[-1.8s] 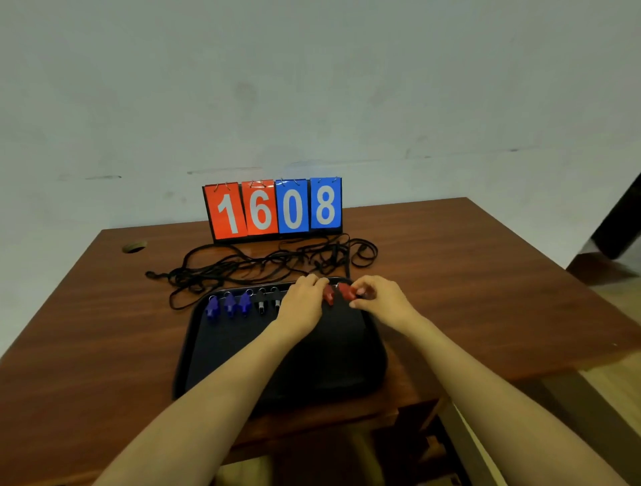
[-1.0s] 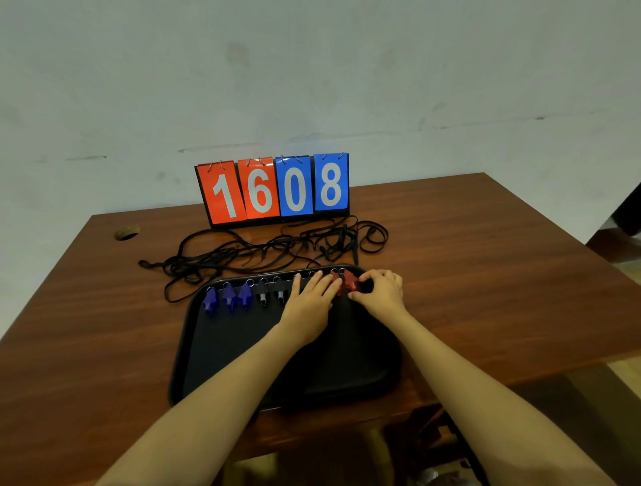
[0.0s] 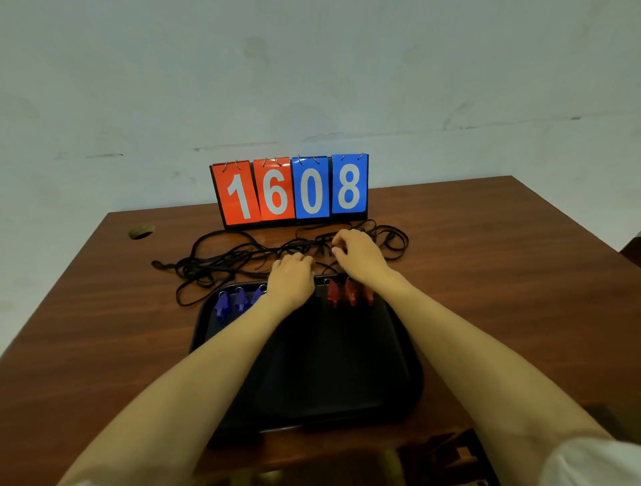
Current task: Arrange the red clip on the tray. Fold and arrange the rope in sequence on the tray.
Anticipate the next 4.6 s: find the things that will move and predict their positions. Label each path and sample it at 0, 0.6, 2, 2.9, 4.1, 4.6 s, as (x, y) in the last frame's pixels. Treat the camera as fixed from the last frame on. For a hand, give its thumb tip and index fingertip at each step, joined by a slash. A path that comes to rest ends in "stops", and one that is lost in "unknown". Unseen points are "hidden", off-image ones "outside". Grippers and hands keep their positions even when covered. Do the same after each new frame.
black lanyard rope: hidden (314, 246) (302, 147) (306, 342) (317, 388) (310, 390)
left hand: (311, 268)/(311, 260) (291, 265)/(295, 259) (202, 185)/(216, 203) (195, 354)/(202, 358) (213, 398)/(216, 397) (198, 405)/(202, 398)
right hand: (334, 246)/(334, 242) (337, 247)/(336, 242) (416, 101)/(403, 103) (422, 322)/(418, 332) (427, 363)/(430, 371) (415, 369)/(417, 375)

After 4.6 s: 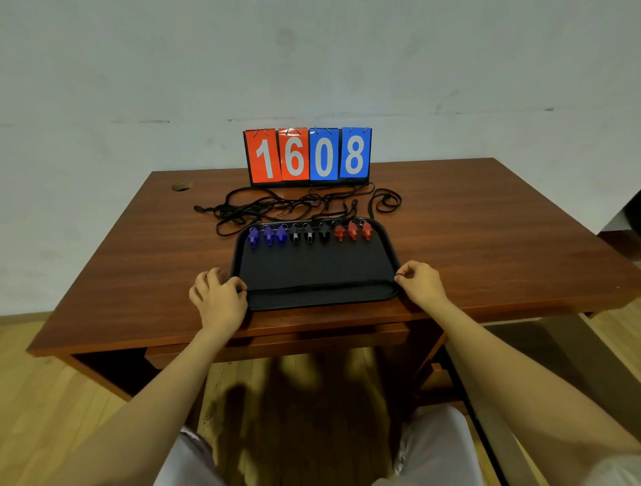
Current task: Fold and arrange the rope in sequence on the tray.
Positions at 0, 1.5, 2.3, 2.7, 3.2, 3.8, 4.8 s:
black lanyard rope: hidden (337, 188) (337, 121) (305, 24) (316, 63) (327, 215) (324, 287)
left hand: (241, 290)/(243, 288) (328, 201)/(326, 197) (339, 127)/(343, 137) (296, 56)/(299, 68) (239, 102)/(243, 110) (261, 226)/(253, 238) (250, 281)/(249, 283)
right hand: (397, 276)/(398, 278) (340, 203)/(350, 203) (337, 112)/(334, 110) outside (402, 44)/(396, 45) (409, 204)/(401, 215) (396, 276)/(402, 277)

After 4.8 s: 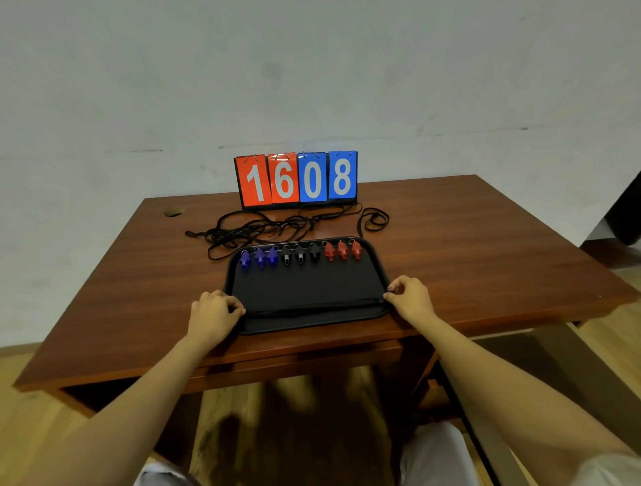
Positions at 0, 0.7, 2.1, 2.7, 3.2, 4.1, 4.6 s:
black lanyard rope: (374, 219) (374, 219) (373, 214) (336, 177) (307, 115) (303, 278) (310, 299)
left hand: (242, 304)/(241, 306) (251, 314)/(250, 305) (310, 226)/(312, 222) (347, 152)/(346, 157) (278, 114)/(280, 122) (229, 283)/(237, 283) (230, 301)/(232, 301)
right hand: (385, 293)/(392, 294) (375, 299)/(371, 291) (364, 218)/(365, 216) (361, 137)/(357, 139) (387, 88)/(378, 91) (375, 267)/(386, 271) (392, 289)/(401, 299)

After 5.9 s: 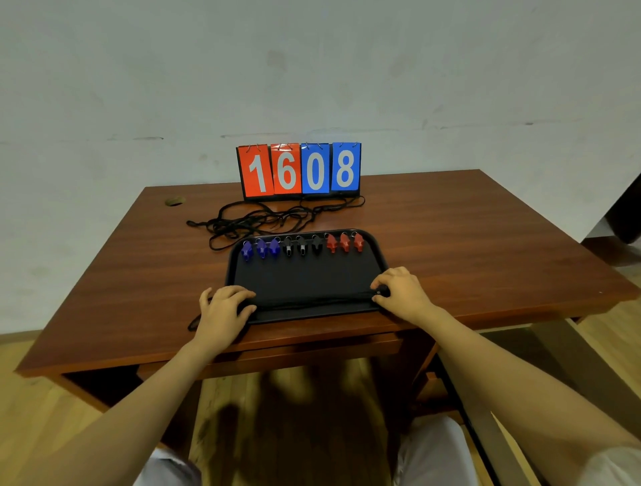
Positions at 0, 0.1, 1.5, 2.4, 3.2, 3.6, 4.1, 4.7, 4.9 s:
black lanyard rope: (311, 299) (312, 298) (298, 322) hidden hidden hidden hidden hidden hidden
black lanyard rope: hidden hidden (272, 218) (278, 130) (269, 148) (264, 153) (292, 162) (292, 151) (291, 149)
left hand: (251, 304)/(253, 295) (258, 305)/(259, 294) (261, 231)/(264, 225) (259, 148)/(259, 162) (245, 134)/(251, 139) (254, 148)/(254, 151) (267, 180)/(261, 166) (253, 188)/(251, 189) (253, 180)/(248, 183)
right hand: (373, 294)/(372, 285) (364, 295)/(364, 284) (295, 223)/(288, 222) (334, 74)/(334, 72) (276, 154)/(285, 146) (265, 146)/(266, 159) (288, 141)/(295, 158) (318, 125)/(314, 132) (319, 131)/(315, 140)

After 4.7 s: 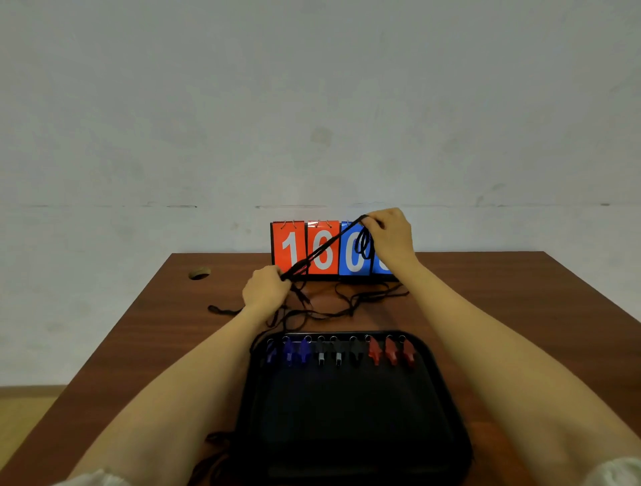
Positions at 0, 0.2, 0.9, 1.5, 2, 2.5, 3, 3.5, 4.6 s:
black lanyard rope: (335, 240) (334, 239) (336, 259) (354, 256) (353, 242) (361, 249) (350, 271) (348, 260) (373, 291)
left hand: (285, 280)/(283, 279) (287, 271)/(281, 275) (280, 281)/(274, 276) (332, 292)/(332, 269) (284, 293)/(281, 290) (332, 298)/(319, 262) (319, 253)/(326, 252) (319, 254)/(318, 257) (328, 299)/(309, 262)
right hand: (369, 216)/(362, 221) (368, 222)/(363, 229) (403, 236)/(399, 251) (364, 229)/(358, 235) (387, 222)/(378, 227) (365, 222)/(359, 228) (373, 247)/(375, 261) (378, 251)/(384, 270) (366, 252)/(366, 233)

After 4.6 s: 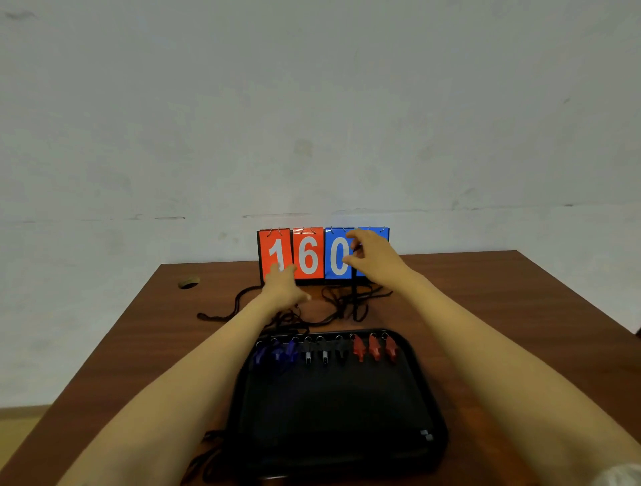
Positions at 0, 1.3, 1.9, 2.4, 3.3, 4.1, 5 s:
black lanyard rope: (354, 291) (341, 336) (339, 423) (341, 431) (324, 435) stops
black lanyard rope: (365, 294) (365, 294) (365, 294) (365, 294) (365, 294) (365, 294) (336, 271)
left hand: (312, 300)/(294, 266) (264, 353)/(267, 358) (240, 424)/(240, 429) (236, 426)/(239, 428) (299, 426)/(297, 402) (270, 315)/(275, 310) (287, 236)/(293, 235)
right hand: (345, 254)/(345, 237) (456, 316)/(444, 315) (472, 404)/(462, 411) (464, 425)/(459, 430) (387, 417)/(384, 398) (321, 325)/(318, 318) (339, 236)/(338, 239)

